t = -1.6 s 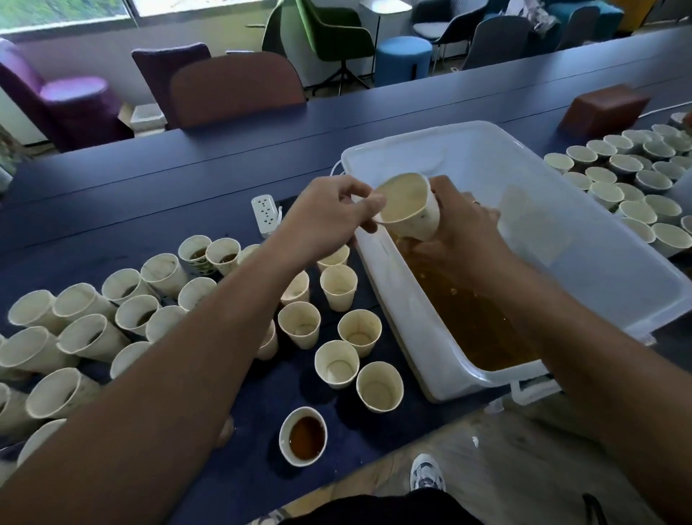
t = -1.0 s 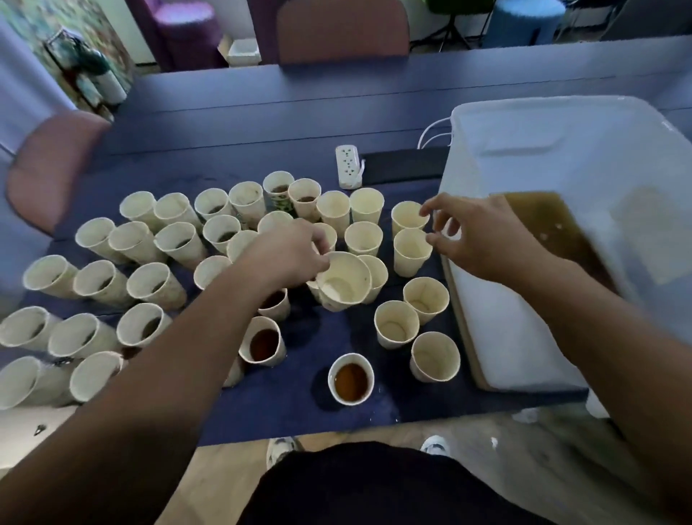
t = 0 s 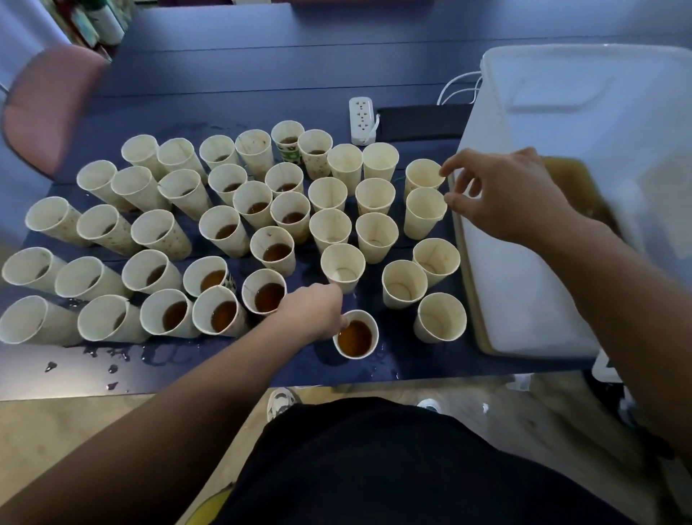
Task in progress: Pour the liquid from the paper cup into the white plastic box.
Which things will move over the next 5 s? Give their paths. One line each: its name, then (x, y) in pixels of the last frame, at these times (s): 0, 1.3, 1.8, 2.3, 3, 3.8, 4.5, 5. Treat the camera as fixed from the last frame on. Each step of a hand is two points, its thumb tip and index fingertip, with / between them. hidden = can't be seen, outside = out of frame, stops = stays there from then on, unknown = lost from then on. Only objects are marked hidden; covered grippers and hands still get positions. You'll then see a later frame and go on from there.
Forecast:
paper cup with green print: (356, 334) (631, 124) (647, 181) (671, 144) (559, 137) (355, 294) (355, 313) (345, 316)
left hand: (348, 319)/(334, 313) (574, 73)/(556, 109) (537, 213)/(522, 154) (536, 212)/(519, 153) (543, 106)/(528, 127) (334, 286)/(332, 287) (347, 307)/(338, 297) (252, 274)/(240, 265)
right hand: (443, 187)/(445, 166) (569, 164)/(643, 100) (625, 210)/(679, 165) outside (520, 177)/(572, 116) (430, 214)/(426, 189) stops

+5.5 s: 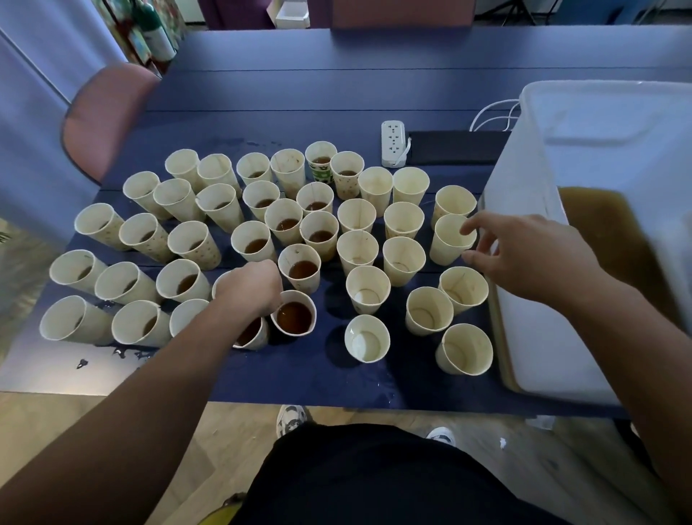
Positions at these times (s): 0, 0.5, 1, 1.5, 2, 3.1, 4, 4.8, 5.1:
patterned paper cup: (293, 314) (333, 285) (473, 203) (647, 167) (674, 207) (658, 203) (636, 191) (363, 228) (319, 285)
left hand: (274, 297)/(275, 295) (310, 266)/(302, 275) (422, 179)/(409, 201) (571, 136)/(550, 160) (576, 216)/(571, 175) (572, 232)/(554, 187) (582, 205)/(562, 186) (341, 202)/(341, 212) (302, 267)/(299, 274)
right hand: (457, 248)/(459, 225) (457, 248)/(457, 225) (473, 251)/(459, 182) (533, 210)/(611, 142) (615, 242)/(672, 187) (631, 224)/(674, 165) (617, 218)/(664, 164) (423, 255)/(412, 218) (405, 273)/(392, 246)

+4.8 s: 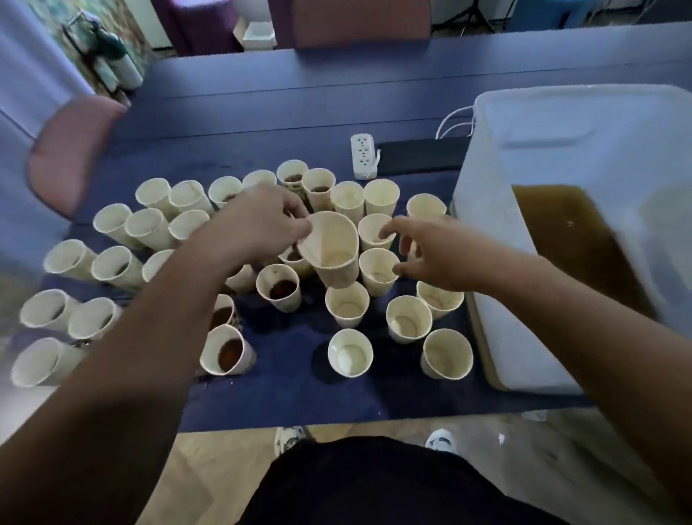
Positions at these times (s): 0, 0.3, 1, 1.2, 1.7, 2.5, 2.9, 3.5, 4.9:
patterned paper cup: (330, 248) (295, 306) (282, 329) stops
patterned paper cup: (279, 287) (279, 287) (279, 287) (271, 284) (258, 272) (422, 169) (596, 147) (628, 223) (603, 242)
left hand: (306, 224)/(306, 235) (275, 290)/(273, 298) (260, 278)/(248, 284) (264, 279)/(253, 292) (244, 264)/(235, 276) (380, 157)/(379, 187) (507, 113)/(488, 147) (533, 238)/(531, 212) (529, 238)/(525, 214)
right hand: (392, 268)/(378, 233) (376, 287)/(362, 261) (377, 305)/(365, 286) (377, 304)/(364, 285) (378, 305)/(365, 288) (375, 237)/(397, 170) (508, 206)/(541, 149) (592, 267)/(623, 217) (636, 249)/(630, 211)

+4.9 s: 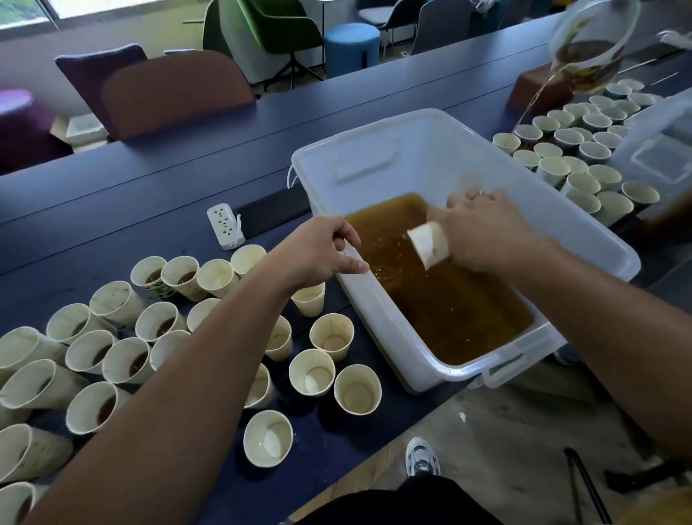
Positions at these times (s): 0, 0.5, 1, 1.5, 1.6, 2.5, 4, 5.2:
patterned paper cup: (429, 244) (386, 227) (230, 275) (159, 382) (160, 386) (193, 394) stops
patterned paper cup: (169, 350) (169, 350) (169, 350) (169, 350) (169, 350) (172, 354) (318, 227) (421, 234)
left hand: (370, 267)/(359, 247) (345, 223)/(349, 230) (193, 260)/(194, 269) (121, 379)/(119, 386) (123, 385)/(122, 392) (156, 355)/(155, 374) (260, 185)/(278, 241) (368, 261)/(352, 229)
right hand: (451, 241)/(435, 213) (374, 266)/(387, 211) (279, 324)/(255, 261) (274, 350)/(257, 330) (278, 352)/(260, 335) (280, 346)/(266, 331) (290, 272)/(317, 192) (431, 250)/(438, 215)

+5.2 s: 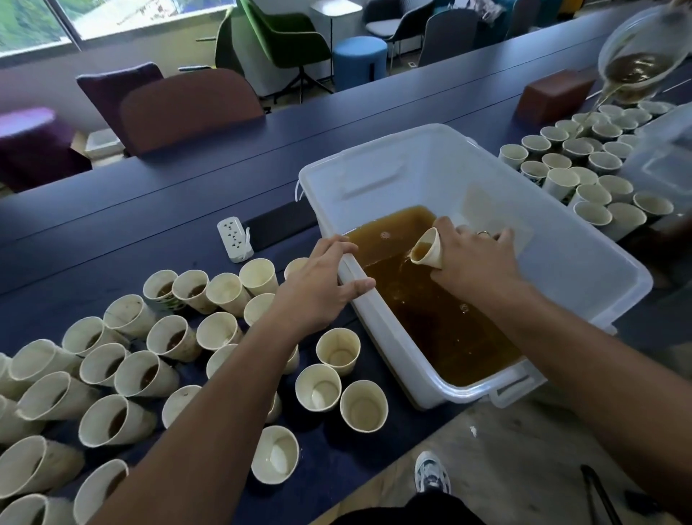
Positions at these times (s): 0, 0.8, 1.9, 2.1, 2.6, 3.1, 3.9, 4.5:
patterned paper cup: (427, 249) (428, 255) (325, 236) (270, 257) (150, 357) (169, 363) (177, 373) (177, 373)
left hand: (374, 278)/(358, 245) (374, 278)/(357, 243) (282, 231)/(289, 233) (223, 261)/(227, 262) (97, 368)/(109, 369) (127, 379)/(134, 386) (115, 411)/(119, 403) (107, 419)/(111, 411)
right hand: (437, 265)/(444, 231) (450, 260)/(427, 231) (319, 265)/(325, 211) (262, 297)/(261, 228) (202, 344)/(201, 317) (198, 320)/(209, 312) (176, 318)/(181, 325) (172, 303)/(179, 312)

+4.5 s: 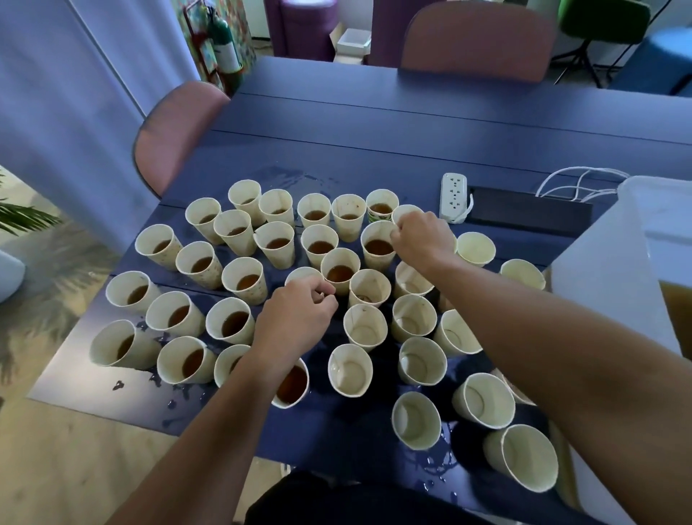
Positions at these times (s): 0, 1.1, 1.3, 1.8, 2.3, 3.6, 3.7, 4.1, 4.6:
dotted paper cup: (378, 244) (602, 283) (677, 279) outside outside outside outside outside (637, 245)
left hand: (331, 294)/(335, 290) (594, 340)/(575, 297) (677, 345)/(654, 286) outside outside/(685, 315) outside/(682, 313) outside/(682, 315) outside/(683, 313) (616, 231)/(612, 227)
right hand: (403, 229)/(403, 241) outside/(670, 276) outside outside outside outside outside outside (617, 279)/(690, 227)

